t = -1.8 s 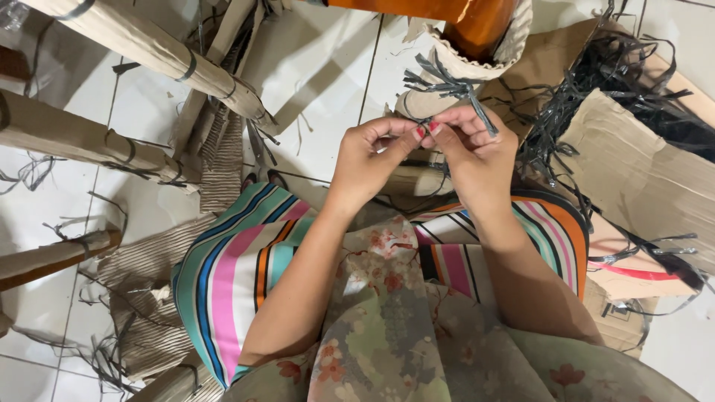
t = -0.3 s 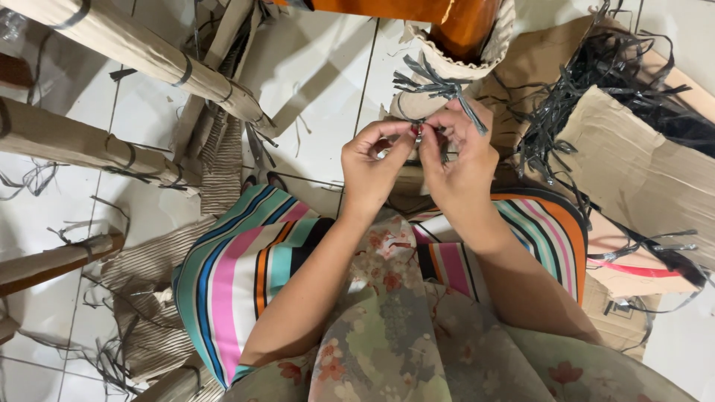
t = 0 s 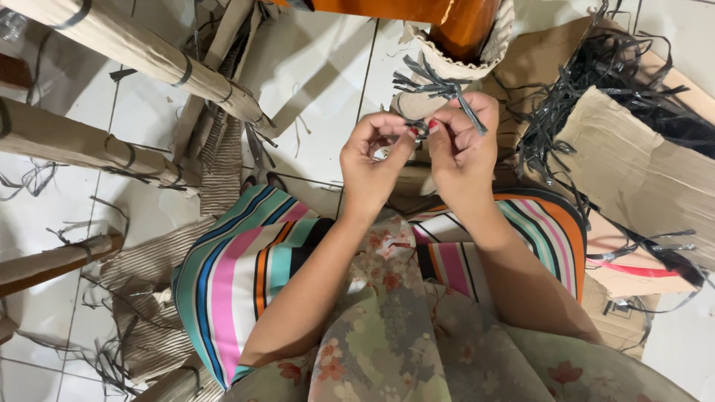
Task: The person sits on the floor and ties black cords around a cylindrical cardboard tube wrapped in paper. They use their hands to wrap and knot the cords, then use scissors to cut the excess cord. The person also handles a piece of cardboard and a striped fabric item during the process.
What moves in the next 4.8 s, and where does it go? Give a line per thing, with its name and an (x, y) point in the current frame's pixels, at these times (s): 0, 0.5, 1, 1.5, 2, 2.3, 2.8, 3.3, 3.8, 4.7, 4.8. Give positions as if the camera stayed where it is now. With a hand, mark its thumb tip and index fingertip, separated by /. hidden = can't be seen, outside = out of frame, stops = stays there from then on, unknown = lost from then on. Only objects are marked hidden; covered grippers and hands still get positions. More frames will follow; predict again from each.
black plastic cord: hidden hidden hidden hidden hidden (444, 131) (447, 136) (449, 135) (433, 134) (393, 149) (395, 152)
left hand: (413, 133)/(407, 120) (413, 135)/(418, 127) (414, 136)/(409, 137) (388, 131)/(398, 123) (382, 188)/(380, 180) (414, 250)/(415, 226) (391, 223)/(394, 209) (370, 170)/(374, 150) (365, 116)/(344, 77) (361, 163)/(367, 165) (369, 165)/(375, 168)
right hand: (438, 121)/(452, 104) (437, 119)/(429, 127) (429, 126)/(438, 114) (446, 104)/(450, 111) (429, 169)/(430, 155) (433, 172)/(435, 165) (445, 139)/(442, 129) (435, 108)/(440, 111) (429, 102)/(415, 104) (417, 130)/(417, 130) (411, 138)/(412, 134)

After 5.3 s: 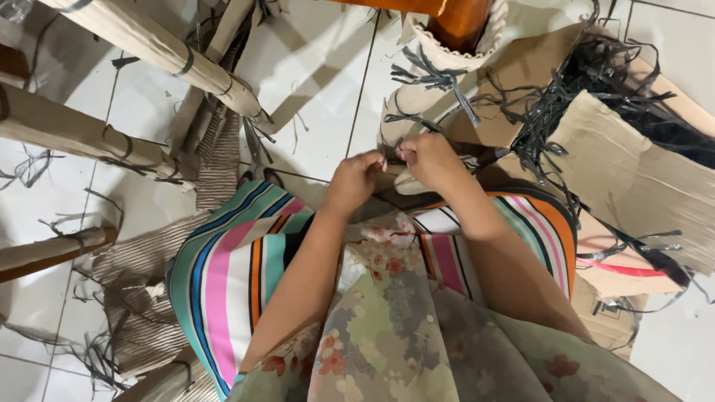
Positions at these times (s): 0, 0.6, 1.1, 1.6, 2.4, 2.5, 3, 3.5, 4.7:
black plastic cord: (392, 160) (407, 188) (403, 183) (402, 163) (394, 156) (395, 157) (391, 161) (392, 163) (388, 154)
left hand: (379, 166)/(385, 169) (406, 207)/(409, 204) (400, 155)/(400, 150) (395, 155)/(394, 153) (388, 158)/(387, 155) (389, 161)/(388, 157) (390, 164)/(389, 159) (385, 155)/(389, 147) (383, 154)/(385, 152)
right hand: (403, 155)/(399, 152) (396, 164)/(394, 164) (397, 179)/(392, 182) (413, 166)/(416, 174) (404, 143)/(404, 151) (401, 158)/(400, 154) (391, 152)/(399, 147) (393, 167)/(402, 159) (388, 157)/(395, 158)

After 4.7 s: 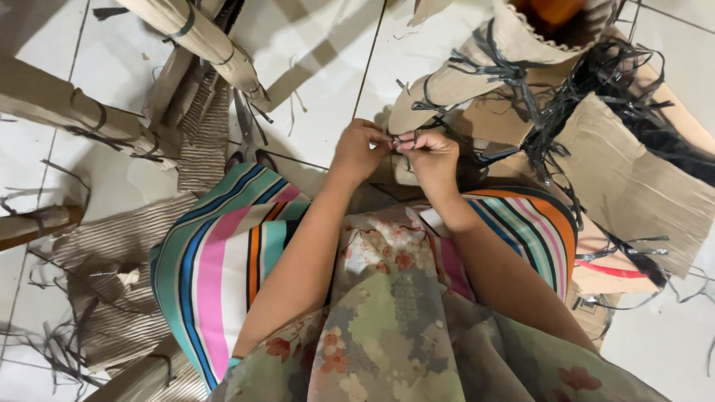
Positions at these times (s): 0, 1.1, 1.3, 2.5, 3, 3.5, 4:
black plastic cord: (394, 144) (392, 150) (395, 151) (394, 141) (402, 137) (404, 135) (407, 133)
left hand: (389, 144)/(390, 141) (378, 143)/(378, 138) (379, 160)/(379, 158) (352, 105)/(363, 115) (397, 129)/(386, 135) (398, 134)/(398, 128) (402, 139)/(399, 131)
right hand: (394, 147)/(403, 149) (403, 164)/(402, 153) (416, 154)/(409, 145) (423, 138)/(421, 149) (415, 137)/(418, 143) (416, 138)/(416, 141) (422, 137)/(421, 129)

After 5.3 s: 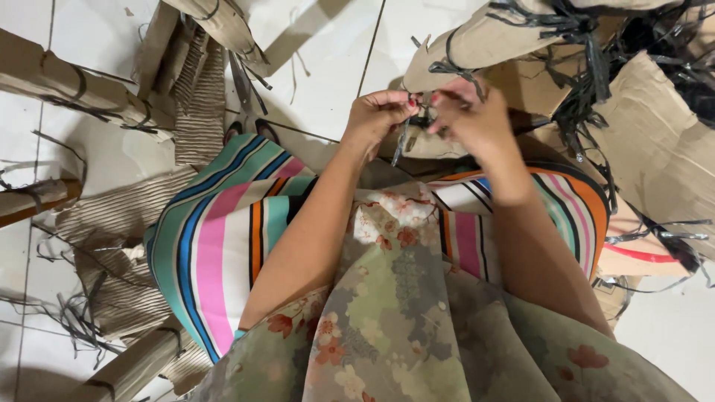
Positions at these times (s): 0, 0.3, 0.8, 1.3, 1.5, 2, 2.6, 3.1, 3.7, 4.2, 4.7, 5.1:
black-handled scissors: (245, 98) (245, 98) (245, 98) (245, 98) (245, 98) (245, 98) (245, 98) (245, 98) (245, 98) (245, 98) (239, 105) (284, 107)
black plastic cord: (416, 109) (412, 113) (410, 109) (412, 110) (408, 109) (411, 104) (410, 102) (415, 99) (406, 104) (408, 93) stops
left hand: (416, 109)/(411, 97) (415, 109)/(411, 98) (411, 96)/(407, 96) (414, 99)/(412, 101) (416, 106)/(413, 101) (410, 105)/(407, 99) (408, 103)/(408, 97) (392, 93)/(398, 91) (388, 98)/(373, 97) (374, 220)/(365, 225) (363, 232)/(370, 236) (366, 225)/(374, 242)
right hand: (438, 99)/(436, 103) (419, 109)/(424, 101) (410, 109)/(416, 97) (417, 109)/(416, 101) (411, 104)/(414, 98) (417, 102)/(429, 98) (417, 104)/(425, 97) (440, 99)/(436, 91) (424, 148)/(423, 138) (347, 166)/(337, 152) (232, 129)/(218, 123) (296, 127)/(281, 127)

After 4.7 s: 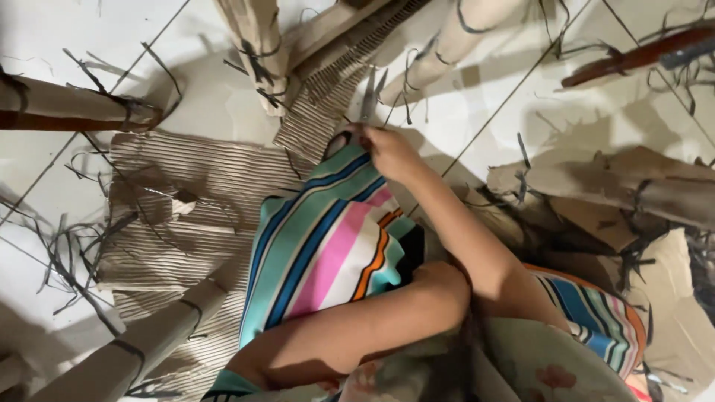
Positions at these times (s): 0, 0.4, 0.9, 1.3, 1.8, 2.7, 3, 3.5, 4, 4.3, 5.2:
black-handled scissors: (363, 117) (388, 134) (431, 141) (435, 160) (590, 254) (531, 222) (516, 221) (520, 218) (524, 216) (542, 233) (455, 204)
left hand: (450, 285)/(449, 289) (455, 279)/(452, 297) (440, 265)/(433, 277) (455, 276)/(446, 276) (556, 218)/(517, 185) (510, 199)/(511, 207) (499, 201)/(494, 204) (494, 190)/(495, 207) (494, 188)/(493, 206) (488, 177)/(490, 194) (479, 286)/(484, 247)
right hand: (364, 140)/(353, 129) (408, 161)/(391, 154) (423, 176)/(447, 172) (447, 190)/(465, 180) (619, 300)/(632, 305) (558, 263)/(561, 272) (542, 258)/(543, 272) (545, 252)/(548, 272) (551, 249)/(552, 273) (571, 283)/(584, 296) (464, 255)/(471, 222)

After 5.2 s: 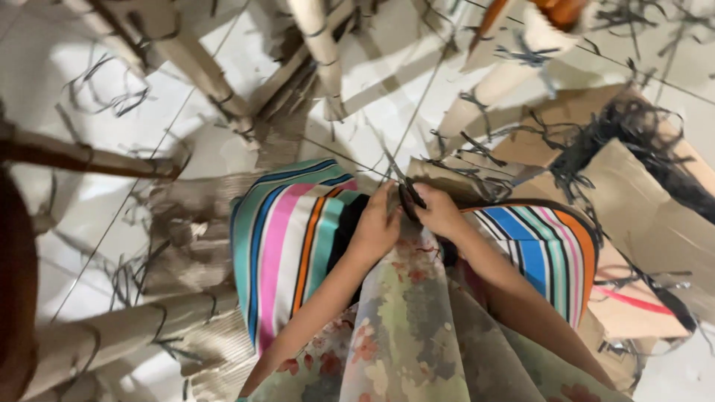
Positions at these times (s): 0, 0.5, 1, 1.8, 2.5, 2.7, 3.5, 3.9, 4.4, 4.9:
black-handled scissors: (400, 176) (333, 195) (253, 204) (195, 373) outside outside outside outside outside outside
left hand: (398, 208)/(394, 178) (321, 258)/(320, 241) (242, 293)/(242, 290) outside outside/(249, 393) outside/(249, 389) outside/(239, 400) outside/(248, 396) outside outside
right hand: (407, 206)/(406, 180) (345, 232)/(346, 207) (271, 263)/(270, 243) (232, 380)/(205, 379) outside outside outside outside outside outside

